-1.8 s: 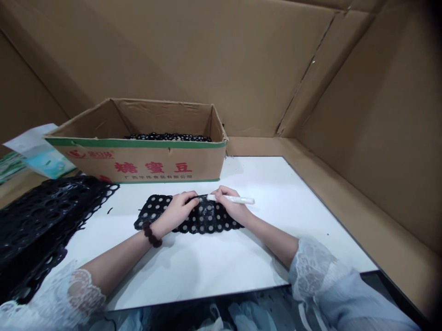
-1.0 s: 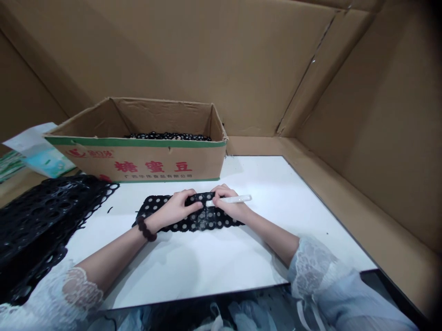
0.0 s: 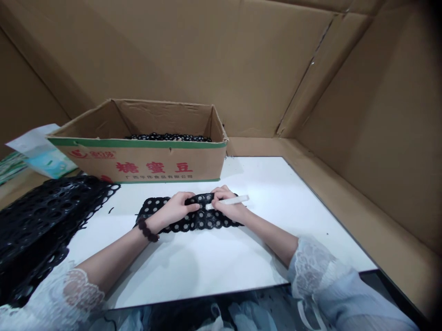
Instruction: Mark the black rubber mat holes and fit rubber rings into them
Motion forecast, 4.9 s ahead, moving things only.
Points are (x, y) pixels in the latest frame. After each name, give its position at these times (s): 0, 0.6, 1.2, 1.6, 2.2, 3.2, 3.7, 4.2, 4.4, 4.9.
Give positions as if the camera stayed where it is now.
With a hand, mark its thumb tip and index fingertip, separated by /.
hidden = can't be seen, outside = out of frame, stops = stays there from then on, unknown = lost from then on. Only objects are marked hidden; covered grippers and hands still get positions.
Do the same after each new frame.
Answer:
white pen-shaped tool: (228, 201) (231, 200) (227, 210) (227, 211) (226, 211) (226, 206) (227, 205) (224, 212) (227, 204) (227, 206)
left hand: (201, 204)/(198, 207) (200, 203)/(199, 200) (205, 224)/(201, 194) (204, 223)/(194, 202) (201, 215)/(194, 216) (196, 211)/(194, 213) (197, 210)/(198, 211) (199, 210)/(199, 214) (197, 207)/(193, 201) (195, 217)/(189, 218)
right hand: (213, 202)/(219, 209) (215, 196)/(220, 204) (213, 209)/(221, 215) (212, 210)/(217, 216) (208, 211)/(213, 215) (210, 205)/(213, 215) (211, 203)/(213, 214) (206, 205)/(213, 213) (211, 200)/(216, 210) (213, 204)/(217, 208)

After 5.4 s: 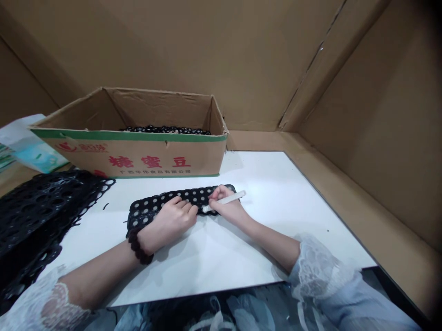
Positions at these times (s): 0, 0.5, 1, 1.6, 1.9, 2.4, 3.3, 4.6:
black perforated rubber mat: (186, 202) (186, 202) (186, 201) (186, 201) (186, 202) (186, 201) (187, 207) (176, 212)
left hand: (194, 212)/(188, 218) (194, 212)/(188, 219) (194, 212)/(187, 218) (195, 211)/(188, 218) (191, 207)/(196, 198) (194, 216)/(186, 213) (192, 201)/(193, 190) (196, 200)/(196, 205)
right hand: (210, 202)/(216, 199) (208, 205)/(211, 200) (210, 203)/(213, 198) (206, 207)/(208, 203) (208, 205)/(210, 202) (208, 206)/(209, 203) (210, 189)/(212, 196) (202, 199)/(206, 203)

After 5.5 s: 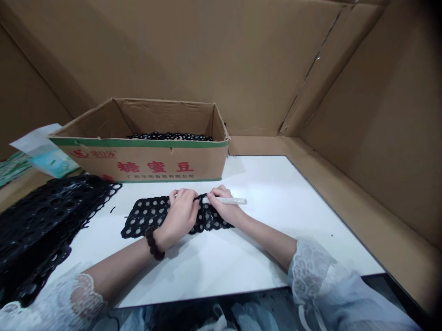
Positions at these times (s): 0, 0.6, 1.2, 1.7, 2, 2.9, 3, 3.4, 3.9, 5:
white pen-shaped tool: (224, 200) (229, 198) (224, 211) (227, 204) (222, 208) (227, 200) stops
left hand: (197, 201)/(198, 205) (202, 207)/(202, 201) (197, 205)/(198, 195) (198, 204)/(198, 191) (198, 204)/(199, 192) (198, 207)/(194, 209) (198, 208)/(194, 209) (201, 206)/(196, 209) (201, 206)/(198, 208) (199, 202)/(196, 203)

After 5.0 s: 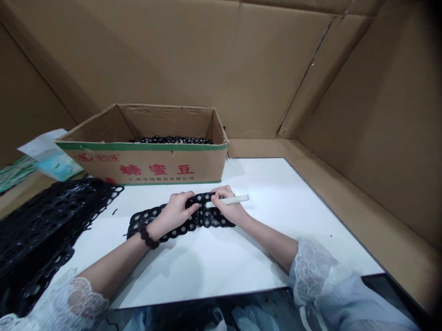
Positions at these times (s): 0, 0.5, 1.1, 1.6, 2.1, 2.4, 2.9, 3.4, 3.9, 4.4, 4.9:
black perforated rubber mat: (184, 218) (182, 219) (181, 220) (180, 222) (179, 222) (178, 223) (178, 223) (178, 223) (174, 223) stops
white pen-shaped tool: (228, 200) (230, 208) (228, 206) (228, 208) (223, 210) (224, 205) (227, 204) (219, 215) (225, 208) (224, 208) (227, 204)
left hand: (199, 203)/(195, 205) (200, 214)/(196, 207) (198, 215)/(198, 209) (198, 214)/(195, 211) (198, 214)/(195, 214) (197, 215)/(197, 215) (198, 212)/(197, 210) (200, 214)/(197, 213) (194, 207)/(187, 195) (195, 214)/(199, 212) (190, 214)/(196, 213)
right hand: (212, 196)/(217, 204) (214, 202)/(221, 209) (210, 203)/(214, 210) (210, 204)/(215, 212) (205, 208)/(210, 214) (207, 203)/(212, 211) (209, 202)/(214, 211) (202, 208)/(208, 213) (209, 204)/(213, 213) (210, 206)/(215, 214) (209, 203)/(216, 204)

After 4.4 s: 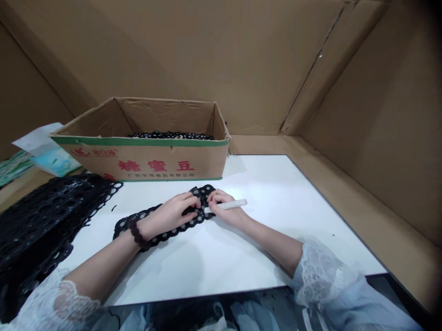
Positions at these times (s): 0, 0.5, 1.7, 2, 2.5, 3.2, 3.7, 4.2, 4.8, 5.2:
white pen-shaped tool: (226, 206) (228, 202) (217, 199) (219, 199) (222, 197) (221, 198) (216, 198) (219, 197) (217, 190) (218, 187)
left hand: (196, 212)/(200, 209) (190, 211)/(197, 210) (186, 209)/(192, 212) (186, 208)/(191, 211) (197, 218)/(193, 217) (195, 216)/(191, 220) (196, 211)/(193, 218) (197, 219)/(190, 219) (201, 216)/(192, 187) (192, 202)/(191, 195)
right hand: (211, 203)/(216, 212) (210, 200)/(217, 202) (205, 202)/(209, 204) (208, 202)/(211, 203) (211, 201)/(218, 199) (211, 202)/(216, 200) (209, 207)/(212, 205) (208, 205)/(213, 205) (205, 191)/(210, 193) (208, 187)/(213, 193)

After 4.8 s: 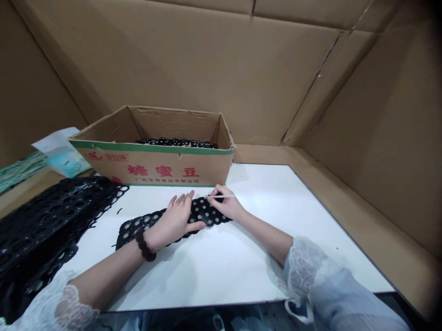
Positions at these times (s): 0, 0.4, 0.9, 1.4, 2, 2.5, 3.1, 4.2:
black perforated rubber mat: (175, 222) (176, 222) (179, 225) (181, 227) (182, 226) (183, 224) (185, 223) (181, 226)
white pen-shaped tool: (221, 197) (223, 195) (225, 194) (228, 191) (231, 211) (234, 203) (236, 200) (230, 206)
left hand: (205, 223)/(197, 193) (196, 208)/(196, 202) (200, 202)/(191, 210) (194, 207)/(199, 208) (212, 206)/(207, 213) (207, 201)/(205, 208) (209, 202)/(206, 208) (212, 206)/(207, 214)
right hand: (210, 197)/(215, 200) (213, 194)/(217, 200) (216, 192)/(218, 200) (218, 190)/(221, 197) (215, 204)/(217, 211) (219, 200)/(222, 212) (221, 198)/(225, 210) (215, 200)/(218, 212)

